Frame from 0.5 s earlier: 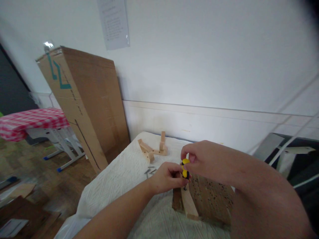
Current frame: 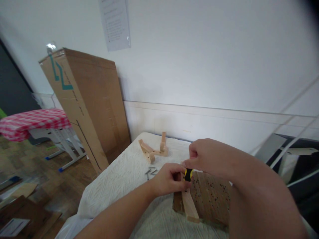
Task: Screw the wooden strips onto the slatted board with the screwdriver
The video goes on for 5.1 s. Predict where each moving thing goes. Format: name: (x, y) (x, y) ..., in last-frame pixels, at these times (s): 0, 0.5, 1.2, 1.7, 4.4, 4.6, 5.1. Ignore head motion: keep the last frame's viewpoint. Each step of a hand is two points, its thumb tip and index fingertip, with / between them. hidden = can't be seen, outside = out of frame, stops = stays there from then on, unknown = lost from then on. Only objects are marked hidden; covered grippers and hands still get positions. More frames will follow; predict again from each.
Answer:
yellow and black screwdriver: (188, 174) (189, 175) (188, 174) (187, 171) outside (238, 113) (192, 140)
curved wooden strip: (147, 151) (147, 151) (147, 151) (147, 151) (160, 157) (176, 159) (181, 171)
left hand: (193, 187)/(189, 182) (193, 186)/(191, 180) (195, 190)/(189, 174) (187, 179)/(185, 179) (156, 156)/(157, 156) (165, 164)/(167, 165) (166, 172)/(166, 173)
right hand: (187, 161)/(195, 166) (187, 165)/(194, 167) (183, 159)/(194, 165) (192, 161)/(189, 163) outside/(292, 91) (221, 111)/(228, 121) (193, 145)/(190, 147)

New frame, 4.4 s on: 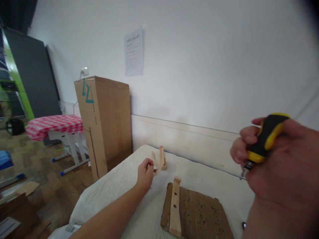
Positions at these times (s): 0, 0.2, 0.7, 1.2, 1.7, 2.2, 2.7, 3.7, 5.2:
yellow and black screwdriver: (263, 141) (210, 137) (182, 156) (186, 164) (158, 174) (178, 164) (186, 175) hidden (180, 191)
curved wooden strip: (155, 169) (170, 171) (167, 182) (165, 185) (163, 208) (174, 204) (182, 204) hidden (186, 205)
left hand: (152, 167)/(153, 167) (158, 175)/(160, 176) (157, 182)/(157, 183) (156, 169)/(158, 173) (163, 179)/(165, 169) (165, 182)/(164, 165) (162, 175)/(166, 175) (151, 177)/(153, 179) (172, 189)/(176, 183)
right hand: (263, 122)/(238, 126) (198, 133)/(204, 142) (183, 160)/(180, 161) (167, 166)/(169, 163) (157, 183)/(148, 178) (175, 171)/(174, 172) (187, 187)/(184, 181) unknown

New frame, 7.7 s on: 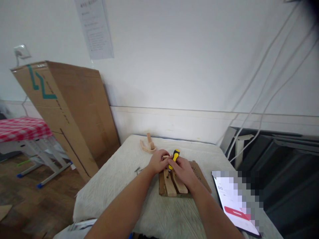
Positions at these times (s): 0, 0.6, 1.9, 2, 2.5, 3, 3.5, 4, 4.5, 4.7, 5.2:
yellow and black screwdriver: (173, 161) (174, 159) (184, 156) (184, 156) (180, 158) (181, 157) (188, 156) (181, 157) (179, 157) (179, 157) (186, 157)
right hand: (169, 159)/(168, 163) (169, 159)/(170, 164) (179, 153)/(181, 163) (180, 153)/(181, 162) (175, 156)/(172, 155) (177, 156)/(174, 155) (185, 153)/(183, 160) (178, 155)/(176, 158) (174, 157)/(172, 158) (175, 156)/(174, 160) (185, 154)/(179, 157)

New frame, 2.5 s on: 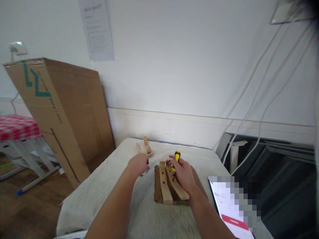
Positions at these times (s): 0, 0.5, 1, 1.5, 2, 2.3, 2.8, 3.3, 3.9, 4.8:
yellow and black screwdriver: (176, 163) (177, 162) (184, 161) (178, 162) (175, 162) (175, 162) (183, 162) stops
left hand: (147, 167)/(147, 166) (172, 161)/(170, 163) (169, 157)/(167, 160) (170, 159)/(169, 163) (167, 156)/(166, 159) (172, 160)/(170, 161) (174, 164)/(175, 165) (172, 161)/(171, 163) (174, 171)/(176, 172) (173, 175)/(173, 176)
right hand: (172, 160)/(169, 160) (174, 160)/(170, 160) (182, 158)/(179, 165) (174, 160)/(172, 163) (170, 161)/(169, 163) (172, 160)/(170, 165) (182, 159)/(175, 161) (178, 159)/(174, 164) stops

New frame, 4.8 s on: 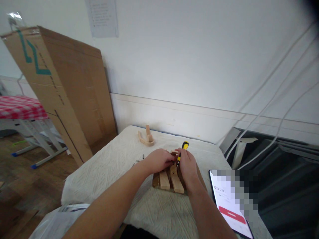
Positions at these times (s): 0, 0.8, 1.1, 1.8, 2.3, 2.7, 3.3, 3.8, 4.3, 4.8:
right hand: (180, 149)/(176, 155) (183, 144)/(180, 150) (182, 145)/(179, 150) (179, 146)/(179, 150) (182, 146)/(180, 149) (178, 146)/(177, 151) (179, 149)/(176, 156) (178, 148)/(175, 155) (183, 145)/(178, 154) (183, 145)/(177, 153)

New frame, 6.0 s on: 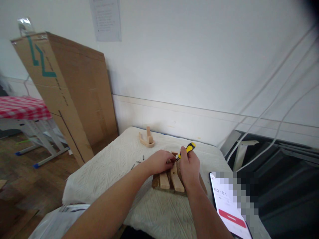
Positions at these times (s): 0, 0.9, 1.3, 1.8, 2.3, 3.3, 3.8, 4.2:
right hand: (183, 147)/(181, 157) (183, 147)/(182, 157) (183, 147)/(182, 157) (182, 147)/(180, 156) (180, 148)/(180, 156) (183, 149)/(180, 151) (178, 148)/(178, 150) (179, 149)/(178, 150)

